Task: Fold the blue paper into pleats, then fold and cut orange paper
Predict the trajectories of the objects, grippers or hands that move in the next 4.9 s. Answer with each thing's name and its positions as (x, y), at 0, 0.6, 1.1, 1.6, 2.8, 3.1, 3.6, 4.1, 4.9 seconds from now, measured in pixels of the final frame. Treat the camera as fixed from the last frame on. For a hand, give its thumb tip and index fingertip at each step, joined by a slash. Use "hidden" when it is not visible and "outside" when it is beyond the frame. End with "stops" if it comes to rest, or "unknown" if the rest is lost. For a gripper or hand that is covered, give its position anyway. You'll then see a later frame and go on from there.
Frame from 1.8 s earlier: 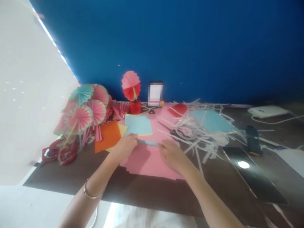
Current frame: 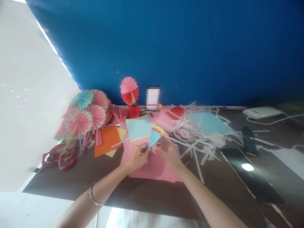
pleated blue paper with yellow and orange ends: (154, 137) (158, 143) (159, 143) (160, 142) (157, 141) (157, 141) (160, 142) (160, 141) (156, 141)
left hand: (152, 148)/(151, 154) (152, 153)/(153, 157) (151, 152)/(149, 157) (150, 152)/(148, 158) (146, 149)/(150, 148) (150, 147)/(150, 151) (152, 149)/(153, 149) (148, 147)/(148, 152) (144, 144)/(146, 147)

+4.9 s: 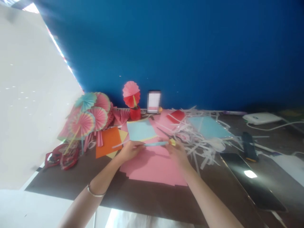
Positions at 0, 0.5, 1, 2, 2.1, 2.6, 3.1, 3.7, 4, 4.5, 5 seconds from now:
pleated blue paper with yellow and orange ends: (157, 144) (134, 119) (130, 119) (128, 126) (128, 126) (128, 129) stops
flat blue sheet with yellow edges: (141, 130) (141, 130) (144, 137) (146, 139) (146, 139) (146, 139) (146, 138) (146, 138) (150, 139) (144, 129) (144, 129)
orange paper sheet: (109, 141) (109, 141) (109, 141) (109, 141) (109, 141) (109, 141) (109, 141) (107, 141) (131, 126) (147, 138) (150, 139)
left hand: (145, 146)/(146, 150) (130, 132)/(128, 129) (123, 129)/(124, 128) (125, 137)/(128, 133) (126, 138)/(129, 132) (115, 131)/(116, 126) (117, 134)/(118, 127) (116, 135)/(122, 128) (135, 144)/(140, 141) (143, 149)/(147, 148) (143, 148)/(145, 147)
right hand: (165, 142)/(163, 140) (157, 147)/(156, 136) (156, 148)/(153, 145) (163, 148)/(158, 148) (162, 148)/(157, 148) (158, 148)/(157, 150) (159, 148)/(157, 151) (159, 149)/(156, 149) (159, 150)/(155, 145) (160, 148)/(155, 149) (160, 148)/(157, 151)

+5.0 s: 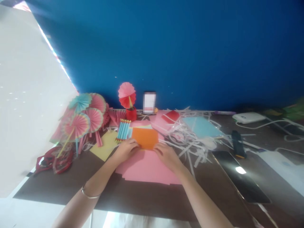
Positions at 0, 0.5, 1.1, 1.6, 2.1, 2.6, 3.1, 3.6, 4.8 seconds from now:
left hand: (139, 148)/(141, 147) (138, 147)/(139, 147) (132, 142)/(135, 143) (124, 134)/(125, 131) (141, 155)/(144, 153) (138, 149)/(141, 150) (139, 148)/(136, 149) (139, 147)/(135, 149) (136, 146)/(135, 148)
right hand: (155, 148)/(153, 151) (155, 149)/(154, 151) (155, 150)/(157, 137) (162, 145)/(154, 143) (155, 149)/(151, 152) (154, 150)/(151, 152) (154, 150)/(156, 153) (152, 149)/(156, 152) (151, 148)/(156, 152)

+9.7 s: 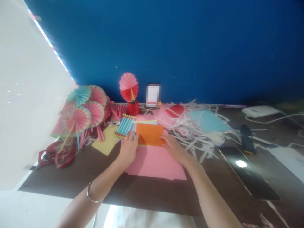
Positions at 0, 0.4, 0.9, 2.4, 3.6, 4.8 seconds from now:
orange paper sheet: (150, 134) (150, 135) (150, 135) (146, 134) (155, 128) (149, 129)
left hand: (130, 144)/(138, 134) (143, 146)/(148, 143) (140, 144)/(146, 143) (140, 141)/(142, 142) (141, 137)/(132, 124) (143, 137)/(136, 128)
right hand: (164, 144)/(160, 138) (164, 143)/(159, 139) (163, 143)/(158, 140) (164, 142)/(163, 144) (166, 134)/(165, 131) (159, 138)/(161, 131)

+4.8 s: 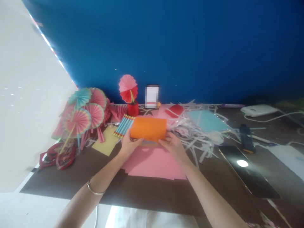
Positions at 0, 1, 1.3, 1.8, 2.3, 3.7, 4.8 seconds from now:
orange paper sheet: (149, 129) (148, 130) (157, 128) (151, 130) (154, 133) (148, 133) (156, 135)
left hand: (143, 138)/(136, 129) (142, 140)/(136, 126) (137, 135)/(134, 127) (137, 133)/(130, 130) (142, 138)/(141, 133) (136, 137)/(142, 135) (132, 138)/(136, 137)
right hand: (159, 138)/(160, 132) (162, 139)/(164, 132) (169, 135)/(170, 129) (164, 136)/(166, 129) (157, 143)/(152, 142) (165, 140)/(162, 134) (173, 138)/(165, 137)

